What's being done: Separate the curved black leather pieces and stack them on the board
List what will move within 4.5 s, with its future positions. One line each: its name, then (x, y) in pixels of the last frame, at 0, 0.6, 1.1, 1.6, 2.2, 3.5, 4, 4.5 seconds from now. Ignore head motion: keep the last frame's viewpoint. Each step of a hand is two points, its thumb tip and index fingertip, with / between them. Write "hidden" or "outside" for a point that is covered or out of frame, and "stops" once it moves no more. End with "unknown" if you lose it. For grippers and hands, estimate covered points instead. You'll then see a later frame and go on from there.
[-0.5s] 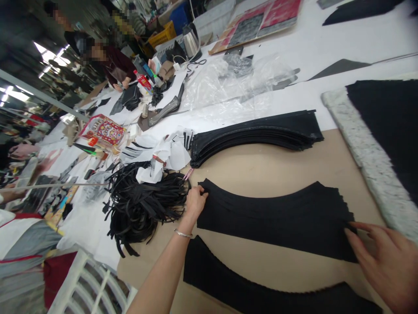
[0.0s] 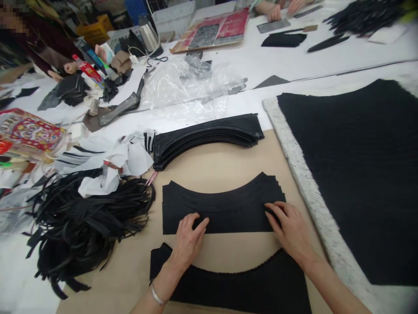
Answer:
curved black leather piece: (225, 290) (225, 290) (225, 290) (225, 290) (225, 290) (228, 295) (255, 302) (295, 311)
left hand: (201, 229)/(208, 219) (203, 228)/(209, 218) (204, 228)/(209, 218) (205, 228)/(209, 218) (208, 230)/(210, 219) (160, 288)/(165, 275) (168, 285)/(171, 274) outside
right hand: (268, 214)/(266, 206) (274, 211)/(270, 198) (275, 197)/(278, 193) (275, 193)/(276, 195) (274, 225)/(272, 222) (178, 276)/(181, 280) unknown

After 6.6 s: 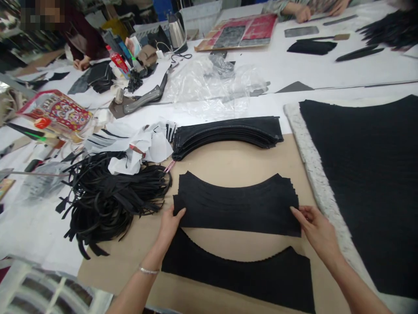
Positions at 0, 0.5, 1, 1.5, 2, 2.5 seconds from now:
right hand: (295, 209)/(300, 212) (298, 216)/(301, 220) (296, 221)/(301, 223) unknown

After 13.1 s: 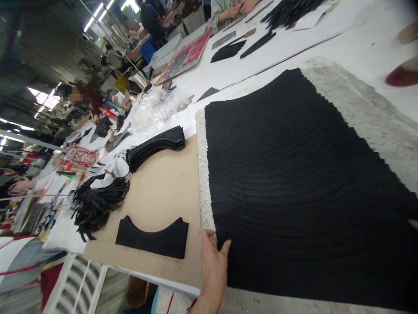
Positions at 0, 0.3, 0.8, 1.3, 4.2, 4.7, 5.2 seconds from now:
fanned bunch of curved black leather pieces: (313, 266) (321, 271) (314, 269) hidden hidden hidden hidden
curved black leather piece: (152, 242) (152, 242) (152, 242) (137, 241) (126, 189) (145, 190) (134, 180)
left hand: (224, 240)/(214, 236) (248, 266)/(255, 255) (256, 274)/(267, 264) (168, 243)/(168, 238) (111, 199)/(114, 198) (131, 188)/(134, 181) (118, 191)/(124, 183)

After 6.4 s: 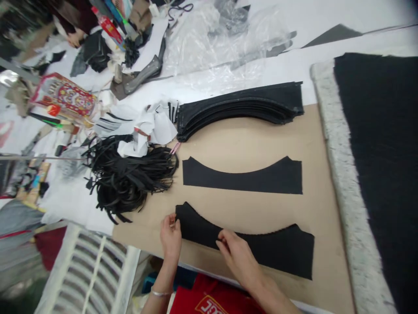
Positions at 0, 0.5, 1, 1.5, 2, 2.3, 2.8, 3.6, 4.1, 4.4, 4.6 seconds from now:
curved black leather piece: (251, 247) (241, 247) (230, 247) (238, 248) (213, 233) (269, 226) (212, 266) outside (242, 292) (254, 201) (249, 201)
left hand: (180, 219)/(179, 216) (165, 229)/(166, 227) (172, 222)/(176, 219) (187, 221)/(188, 218) (180, 226)/(177, 222) (191, 227)/(192, 226) (212, 264)/(211, 258) outside (205, 294)/(214, 294) (206, 192)/(202, 189) (202, 189)/(198, 187)

